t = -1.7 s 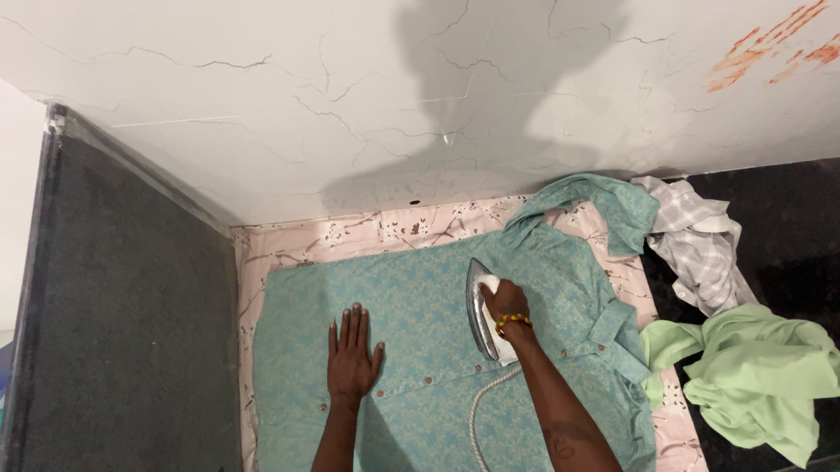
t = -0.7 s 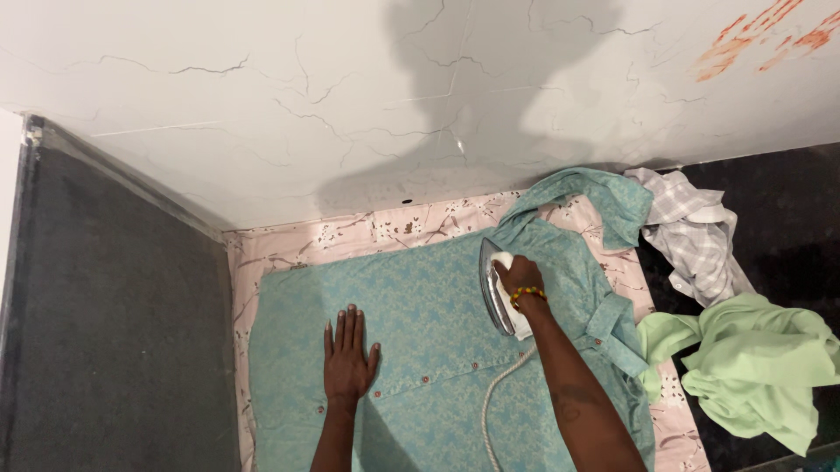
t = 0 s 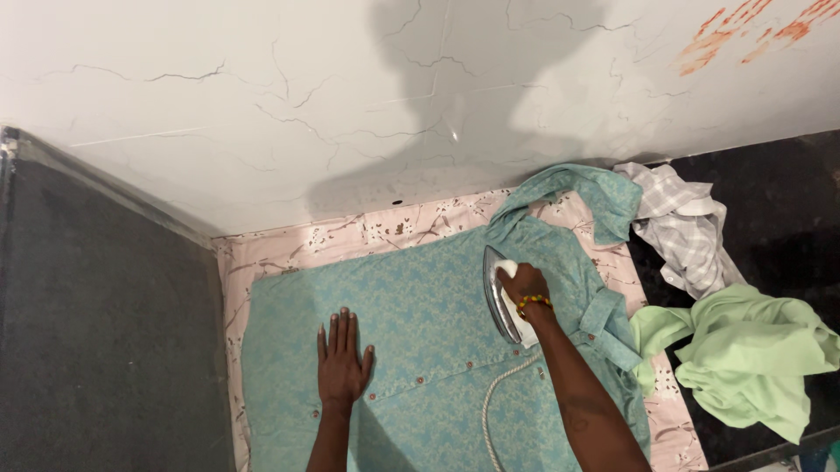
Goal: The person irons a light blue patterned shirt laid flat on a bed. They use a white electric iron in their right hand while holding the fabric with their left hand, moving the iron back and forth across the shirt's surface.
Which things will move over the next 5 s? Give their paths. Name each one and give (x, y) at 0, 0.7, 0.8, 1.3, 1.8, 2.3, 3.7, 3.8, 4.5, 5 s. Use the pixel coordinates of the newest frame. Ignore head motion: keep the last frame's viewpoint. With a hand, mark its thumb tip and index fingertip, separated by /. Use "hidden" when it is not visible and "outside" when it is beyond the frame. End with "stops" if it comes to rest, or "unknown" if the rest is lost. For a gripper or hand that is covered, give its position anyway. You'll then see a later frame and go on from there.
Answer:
white electric iron: (509, 299) (525, 309) (525, 304) (533, 307) (537, 310) (543, 304) (558, 296) (562, 296) (566, 295) (565, 303)
left hand: (369, 345)/(351, 315) (371, 346)/(353, 315) (371, 346)/(353, 315) (373, 345)/(355, 313) (374, 345)/(357, 313) (452, 335)/(442, 301) (460, 334)/(457, 300) stops
right hand: (498, 273)/(514, 278) (516, 281)/(530, 287) (517, 275)/(533, 283) (526, 278)/(541, 288) (531, 279)/(547, 288) (540, 272)/(554, 285) (566, 264)/(576, 279) (568, 262)/(579, 278) (572, 264)/(587, 278) (566, 272)/(580, 287)

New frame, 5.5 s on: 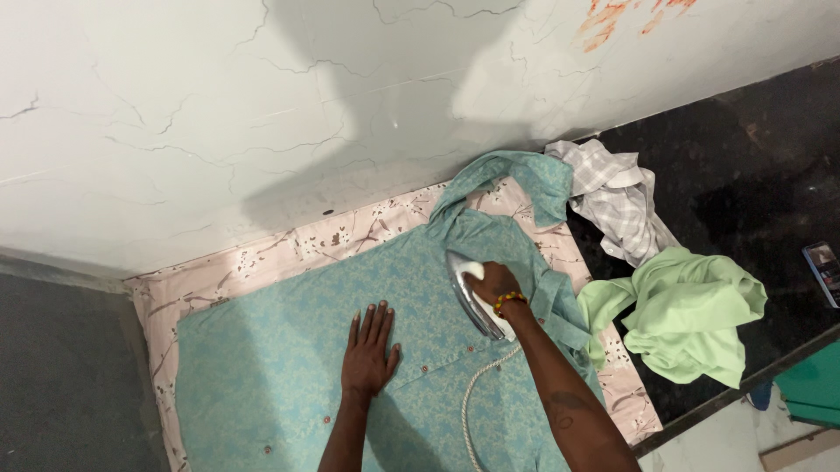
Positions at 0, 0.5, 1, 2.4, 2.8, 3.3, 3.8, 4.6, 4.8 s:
white electric iron: (482, 296) (443, 301) (440, 307) (385, 331) (361, 338) (333, 362) (302, 395) (260, 422) (260, 421)
left hand: (397, 343)/(390, 308) (394, 339)/(382, 303) (456, 302)/(458, 282) (417, 331)/(390, 320) (392, 337)/(365, 328) (365, 362)/(337, 356) (332, 394)/(300, 388) (288, 419)/(254, 416) (288, 416)/(255, 416)
right hand: (465, 277)/(479, 277) (419, 309)/(438, 297) (478, 315)/(469, 282) (388, 428)/(385, 382) (389, 423)/(385, 379) (425, 335)/(433, 298) stops

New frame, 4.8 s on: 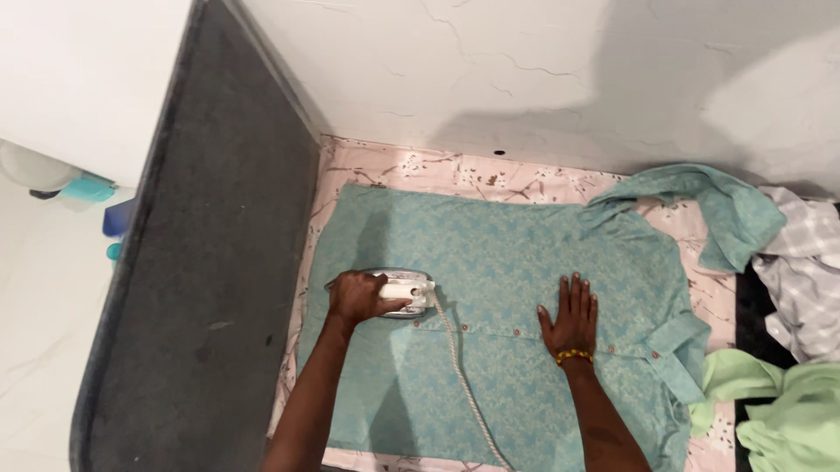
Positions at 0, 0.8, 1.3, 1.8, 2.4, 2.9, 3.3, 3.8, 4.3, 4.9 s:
white electric iron: (383, 292) (413, 290) (446, 291) (460, 292) (410, 289) (385, 289) (384, 280) (385, 260) (389, 241) (390, 256)
left hand: (406, 301)/(380, 287) (438, 303)/(413, 285) (477, 306)/(450, 284) (489, 310)/(460, 290) (435, 303)/(409, 284) (407, 301)/(382, 283) (408, 293)/(381, 273) (407, 271)/(380, 254) (410, 250)/(381, 238) (412, 269)/(389, 250)

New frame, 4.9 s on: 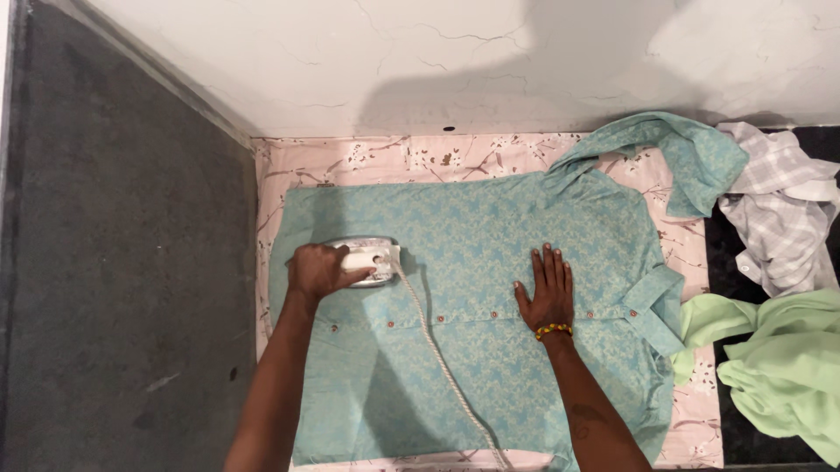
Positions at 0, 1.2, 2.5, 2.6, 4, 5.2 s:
white electric iron: (346, 262) (385, 282) (428, 274) (429, 274) (423, 217) (430, 280)
left hand: (371, 273)/(345, 255) (390, 285)/(387, 244) (346, 293)/(332, 259) (352, 292)/(338, 257) stops
right hand: (519, 281)/(536, 250) (401, 291)/(388, 260) (401, 293)/(431, 281) (401, 289)/(436, 279) (392, 219)/(432, 219) (401, 298)/(436, 285)

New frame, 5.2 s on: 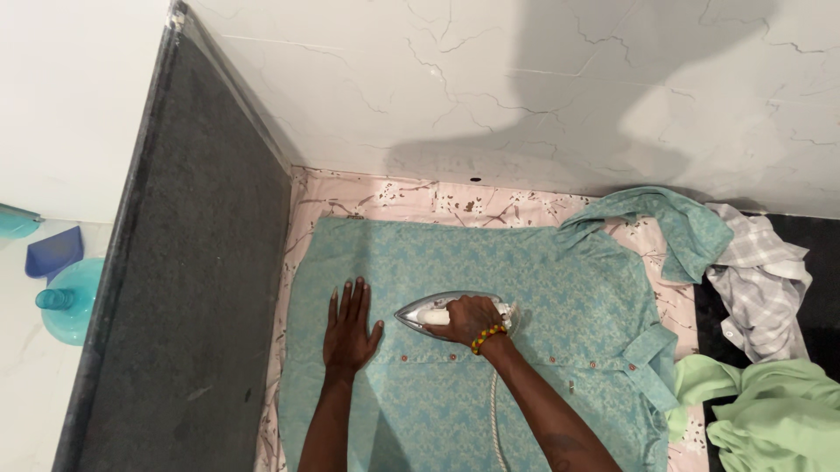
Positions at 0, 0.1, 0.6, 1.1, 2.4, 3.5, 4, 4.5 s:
white electric iron: (454, 316) (455, 312) (441, 284) (429, 260) (458, 271) (388, 246) (375, 244) (441, 259)
right hand: (426, 330)/(458, 321) (425, 326)/(457, 319) (410, 282)/(443, 285) (402, 247)/(436, 262) (430, 271)/(462, 275) (359, 250)/(390, 246) (344, 250)/(371, 245) (411, 264)/(443, 262)

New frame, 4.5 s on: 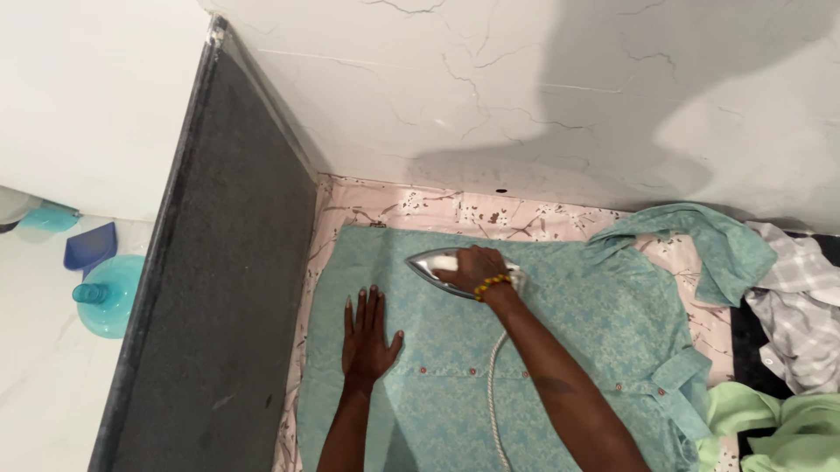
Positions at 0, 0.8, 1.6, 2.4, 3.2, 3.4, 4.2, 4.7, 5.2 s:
white electric iron: (463, 271) (493, 284) (409, 276) (457, 283) (586, 309) (615, 315) (602, 322) (555, 321) (490, 316)
left hand: (400, 331)/(378, 293) (400, 330)/(377, 293) (397, 330)/(358, 297) (395, 332)/(359, 296) (476, 346)/(474, 309) (485, 348)/(483, 311) (485, 352)/(482, 314) (463, 352)/(451, 313) (428, 351)/(402, 317)
right hand: (433, 276)/(465, 274) (466, 290)/(494, 289) (379, 285)/(406, 277) (428, 291)/(455, 283) (565, 315)/(583, 308) (593, 322)/(611, 312) (582, 333)/(596, 319) (532, 332)/(548, 319) (464, 328)/(491, 320)

